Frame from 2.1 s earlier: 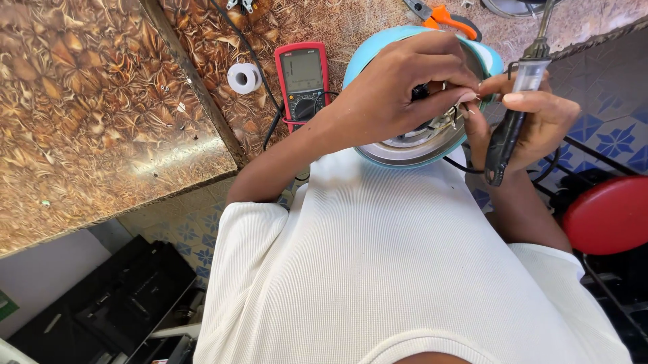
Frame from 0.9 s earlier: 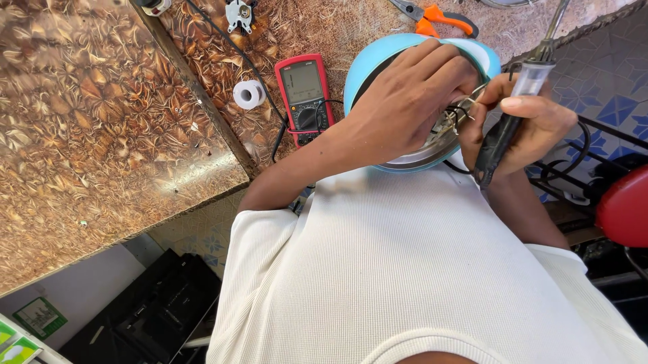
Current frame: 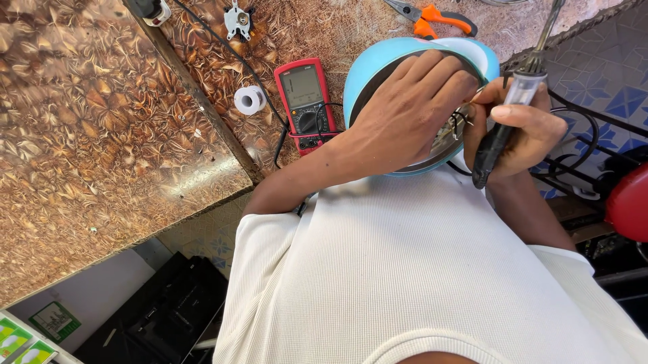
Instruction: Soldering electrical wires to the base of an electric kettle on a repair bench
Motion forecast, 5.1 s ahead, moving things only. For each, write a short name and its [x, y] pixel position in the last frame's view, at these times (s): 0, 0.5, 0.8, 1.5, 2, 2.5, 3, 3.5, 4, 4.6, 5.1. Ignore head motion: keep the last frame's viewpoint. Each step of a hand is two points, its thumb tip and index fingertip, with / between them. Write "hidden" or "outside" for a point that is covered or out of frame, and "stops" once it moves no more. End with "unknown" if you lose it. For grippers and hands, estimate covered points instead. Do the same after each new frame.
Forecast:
soldering iron with black handle: [517, 99] [523, 101] [533, 106] [538, 103] [527, 112] [528, 108] [538, 129] [544, 121] [526, 131] [509, 144] [510, 135]
left hand: [442, 106]/[463, 94] [446, 106]/[460, 105] [450, 110]/[470, 88] [470, 104]/[466, 104] [473, 113]/[489, 99] [466, 113]/[460, 115] [470, 110]/[469, 112] [469, 110]/[472, 116] [469, 117]/[469, 117] [465, 119]/[463, 125] [465, 110]/[466, 114]
right hand: [479, 106]/[506, 113] [484, 108]/[514, 117] [490, 110]/[523, 122] [486, 105]/[522, 118] [477, 119]/[517, 124] [481, 118]/[516, 122] [484, 127]/[525, 146] [485, 118]/[532, 134] [476, 119]/[501, 134] [468, 128]/[486, 154] [494, 151]/[483, 124]

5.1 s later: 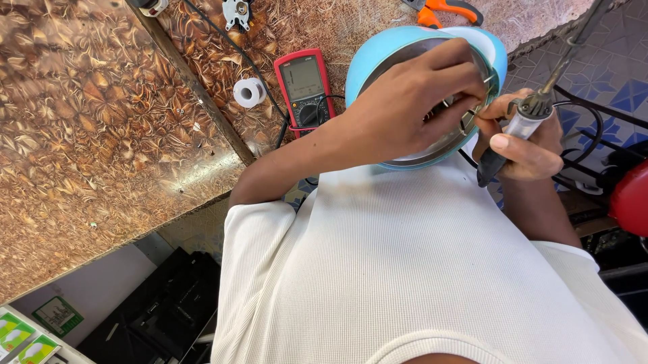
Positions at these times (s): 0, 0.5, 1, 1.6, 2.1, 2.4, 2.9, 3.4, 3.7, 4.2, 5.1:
soldering iron with black handle: [520, 127] [525, 118] [527, 116] [536, 128] [535, 90] [553, 105] [512, 126] [553, 113] [516, 129] [536, 100] [502, 127]
left hand: [477, 100]/[478, 104] [454, 102]/[484, 89] [480, 105]/[476, 108] [474, 97]/[474, 101] [490, 117]/[482, 109] [474, 112]/[463, 109] [461, 108]/[463, 109] [469, 109]/[465, 106] [460, 108]/[455, 107] [479, 128]/[474, 115] [454, 121]/[460, 121]
right hand: [503, 144]/[491, 116] [488, 119]/[501, 122] [505, 124]/[497, 104] [497, 119]/[514, 139] [494, 112]/[541, 98] [517, 102]/[556, 112] [479, 118]/[488, 137] [517, 120]/[557, 118] [485, 116]/[488, 131] [492, 112]/[539, 101] [478, 125]/[478, 141]

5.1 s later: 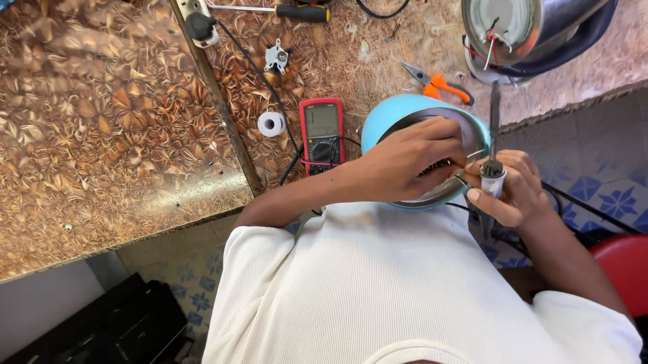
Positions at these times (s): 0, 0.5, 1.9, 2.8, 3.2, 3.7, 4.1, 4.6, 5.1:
soldering iron with black handle: [492, 182] [508, 153] [495, 168] [515, 171] [508, 161] [529, 189] [508, 175] [496, 170] [495, 155]
light blue electric kettle: [425, 152] [428, 144] [424, 151] [434, 151] [434, 147] [447, 138] [438, 140] [430, 144] [430, 144]
white solder wire spool: [270, 124] [270, 124] [270, 124] [270, 124] [270, 124] [270, 124] [275, 124] [257, 115] [238, 119]
left hand: [459, 167]/[462, 169] [470, 173]/[469, 166] [465, 171]/[457, 166] [470, 165]/[464, 162] [471, 171]/[468, 168] [431, 151]/[439, 132] [297, 136]/[264, 122] [273, 124]/[255, 104] [259, 116]/[239, 110]
right hand: [472, 178]/[473, 190] [484, 170]/[509, 159] [472, 171]/[470, 175] [481, 180]/[510, 176] [485, 171]/[506, 169] [503, 175]/[527, 161] [485, 172]/[505, 158] [476, 177]/[492, 165] [473, 168]/[491, 165]

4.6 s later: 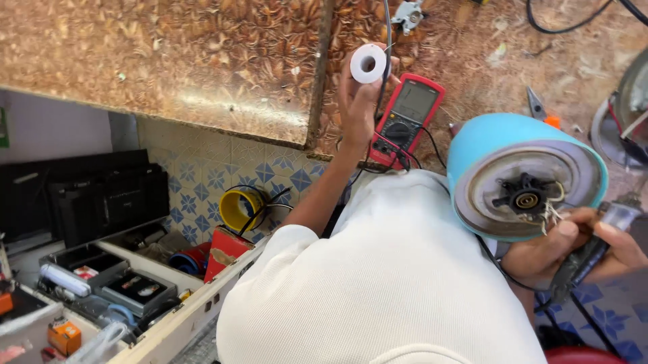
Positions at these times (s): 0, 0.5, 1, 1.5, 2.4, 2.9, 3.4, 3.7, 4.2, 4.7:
soldering iron with black handle: [603, 238] [605, 223] [595, 224] [619, 259] [592, 238] [605, 247] [619, 226] outside outside [613, 254]
light blue electric kettle: [524, 178] [518, 178] [526, 167] [523, 167] [516, 163] [517, 165] [529, 169] [535, 168] stops
white solder wire spool: [369, 64] [340, 58] [545, 172] [570, 191] [585, 172] [585, 187] [564, 141] [564, 160] [586, 182] [576, 191]
left hand: [380, 80]/[373, 51] [363, 65]/[344, 50] [559, 207]/[572, 184] [565, 230]/[591, 188] [569, 205]/[624, 167] [578, 210]/[609, 161] [564, 176]/[586, 151] [563, 192]/[606, 171] [574, 222]/[617, 175] [593, 226]/[611, 182]
right hand: [578, 233]/[598, 231] [573, 224]/[590, 230] [569, 216]/[588, 218] [585, 237]/[611, 254] [527, 219]/[583, 229] [570, 224]/[613, 233] [583, 205]/[614, 221] [638, 226]/outside outside/[643, 186] [613, 216]/[626, 226]

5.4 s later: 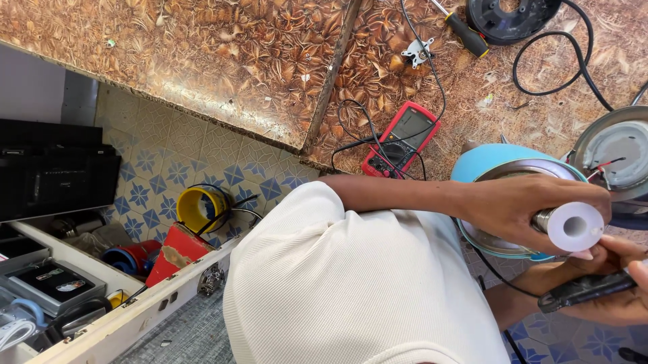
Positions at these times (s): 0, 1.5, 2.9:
soldering iron with black handle: [616, 283] outside [620, 326]
light blue electric kettle: [518, 202] [518, 202] [537, 214]
white solder wire spool: [573, 226] [581, 225] [568, 247]
left hand: [582, 262]/[599, 233] [590, 251]/[614, 226] [592, 264]/[594, 249]
right hand: [564, 262]/[608, 239] outside outside/[578, 353]

